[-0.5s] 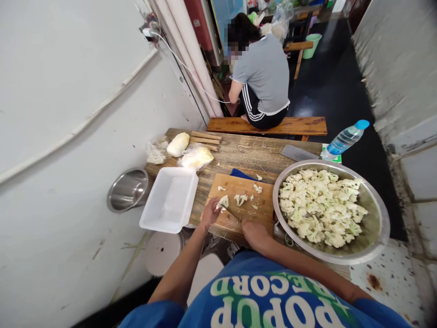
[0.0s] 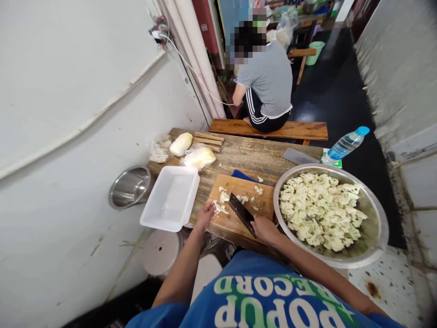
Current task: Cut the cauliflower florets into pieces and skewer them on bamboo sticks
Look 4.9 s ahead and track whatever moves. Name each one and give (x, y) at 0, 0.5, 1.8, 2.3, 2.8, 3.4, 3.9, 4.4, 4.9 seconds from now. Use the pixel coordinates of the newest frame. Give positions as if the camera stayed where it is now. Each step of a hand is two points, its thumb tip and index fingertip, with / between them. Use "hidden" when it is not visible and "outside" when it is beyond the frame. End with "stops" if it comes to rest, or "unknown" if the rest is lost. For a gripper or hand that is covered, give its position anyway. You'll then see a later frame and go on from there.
black cleaver: (242, 213) (248, 216) (246, 216) (243, 214) (240, 212) (240, 211) (237, 209) (239, 208) (260, 206)
cauliflower floret: (218, 208) (214, 204) (229, 198) (229, 198) (230, 197) (229, 197) (229, 196) (231, 195) (223, 204)
left hand: (218, 204)/(219, 205) (214, 206)/(216, 201) (226, 202)/(226, 198) (227, 201)/(228, 202) (227, 201)/(229, 201) (226, 202)/(229, 200) (226, 202)/(229, 201) (225, 202)/(228, 199) (227, 213)/(221, 193)
right hand: (252, 222)/(253, 223) (259, 226)/(260, 227) (258, 231)/(258, 231) (256, 230)/(252, 224) (255, 229)/(251, 226) (254, 227)/(251, 224) (253, 227)/(250, 223) (250, 217)/(247, 218) (267, 220)/(268, 222)

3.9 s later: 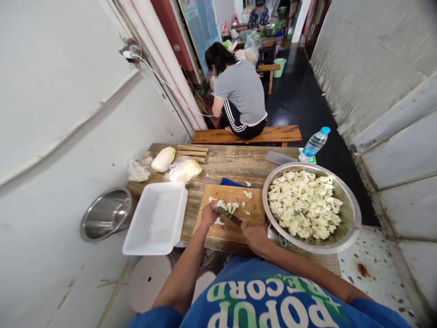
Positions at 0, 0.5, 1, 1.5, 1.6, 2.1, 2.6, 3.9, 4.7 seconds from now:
black cleaver: (229, 216) (232, 215) (251, 210) (242, 213) (240, 216) (290, 213) (371, 242) (363, 240) (403, 263)
cauliflower floret: (221, 205) (222, 204) (215, 214) (229, 204) (226, 206) (275, 196) hidden hidden hidden
left hand: (218, 212)/(220, 210) (217, 211)/(219, 208) (220, 222)/(212, 203) (226, 212)/(226, 197) (225, 211)/(226, 200) (269, 201)/(276, 187) (276, 199)/(279, 195) (245, 200)/(250, 197) (315, 230)/(319, 229)
right hand: (248, 231)/(244, 228) (243, 221)/(241, 223) (260, 222)/(261, 224) (247, 221)/(246, 224) (247, 224)/(247, 225) (303, 234)/(299, 233) (376, 262)/(367, 266) (361, 258)/(360, 270) (405, 282)/(395, 290)

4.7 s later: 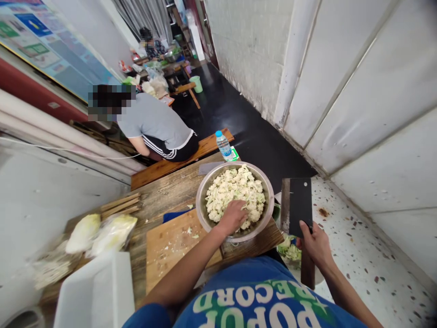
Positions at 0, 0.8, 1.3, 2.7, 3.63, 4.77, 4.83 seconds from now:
black cleaver: (297, 208) (301, 203) (295, 197) (285, 199) (287, 201) (285, 200) (283, 200)
left hand: (246, 217)/(250, 214) (232, 197)/(229, 195) (231, 203)/(230, 201) (230, 190)/(229, 187) (232, 187)/(227, 174) (227, 189)/(225, 183) (227, 191)/(227, 184)
right hand: (300, 221)/(301, 230) (303, 216)/(303, 223) (299, 211)/(300, 218) (291, 211)/(292, 216) (292, 212)/(292, 217) (290, 211)/(290, 215) (289, 211)/(289, 215)

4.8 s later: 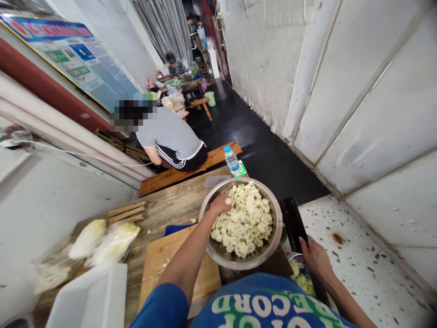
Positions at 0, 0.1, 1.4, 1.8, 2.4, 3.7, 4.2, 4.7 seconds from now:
black cleaver: (294, 224) (293, 224) (287, 222) (287, 223) (287, 226) (226, 256) (202, 265) hidden
cauliflower floret: hidden hidden hidden hidden hidden (152, 268) (159, 275) (162, 274)
left hand: (232, 206)/(230, 198) (232, 208)/(232, 200) (237, 209)/(224, 199) (236, 209)/(228, 200) (227, 203)/(232, 196) (155, 269)/(151, 268) (164, 279)/(155, 279) (162, 284)/(157, 273)
right hand: (301, 238)/(300, 242) (299, 238)/(299, 242) (294, 236)/(293, 238) (292, 235)/(291, 236) (292, 237)/(292, 239) (230, 281)/(240, 290) (207, 282)/(216, 290) unknown

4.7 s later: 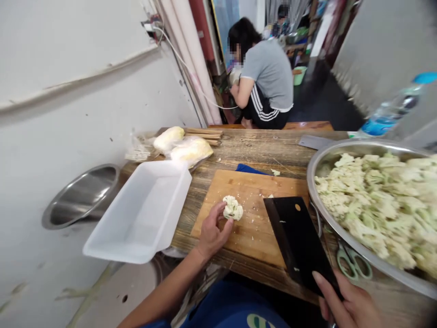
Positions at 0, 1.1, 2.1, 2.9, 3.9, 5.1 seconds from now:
black cleaver: hidden (269, 288) (259, 245) (257, 251) stops
cauliflower floret: (232, 208) (240, 212) (239, 212) (239, 212) (239, 212) (226, 215)
left hand: (230, 219)/(226, 204) (237, 222)/(239, 210) (237, 223)/(239, 211) (235, 221)/(239, 212) (235, 221)/(240, 211) (222, 215)/(231, 208)

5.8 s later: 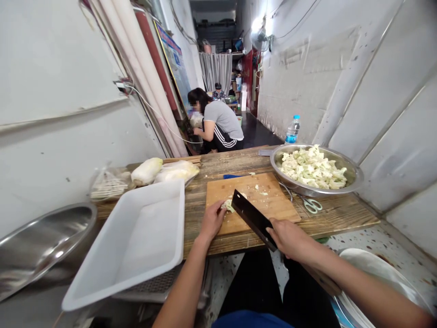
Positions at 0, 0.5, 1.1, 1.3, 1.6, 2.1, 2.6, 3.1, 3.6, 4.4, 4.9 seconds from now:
black cleaver: (253, 218) (256, 216) (256, 213) (251, 213) (252, 215) (248, 213) (271, 210) (280, 215) (254, 221) (251, 227) (248, 224)
cauliflower floret: (228, 205) (228, 203) (228, 201) (228, 204) (229, 203) (229, 205) (235, 198) (245, 199) (223, 210) stops
left hand: (225, 208)/(227, 201) (223, 210)/(226, 207) (223, 204)/(225, 202) (225, 204)/(228, 202) (225, 204)/(226, 202) (225, 205)/(227, 204) (225, 193)/(226, 191) (238, 199)/(248, 196) (213, 215)/(221, 209) (221, 213)/(224, 209) (221, 214)/(223, 212)
right hand: (269, 227)/(269, 231) (271, 224)/(273, 230) (275, 226)/(276, 229) (268, 223)/(270, 225) (267, 224)/(269, 226) (262, 222)/(265, 225) (287, 220)/(288, 228) (294, 228)/(293, 236) (272, 233)/(271, 237) (270, 239)/(269, 243) (264, 235)/(267, 238)

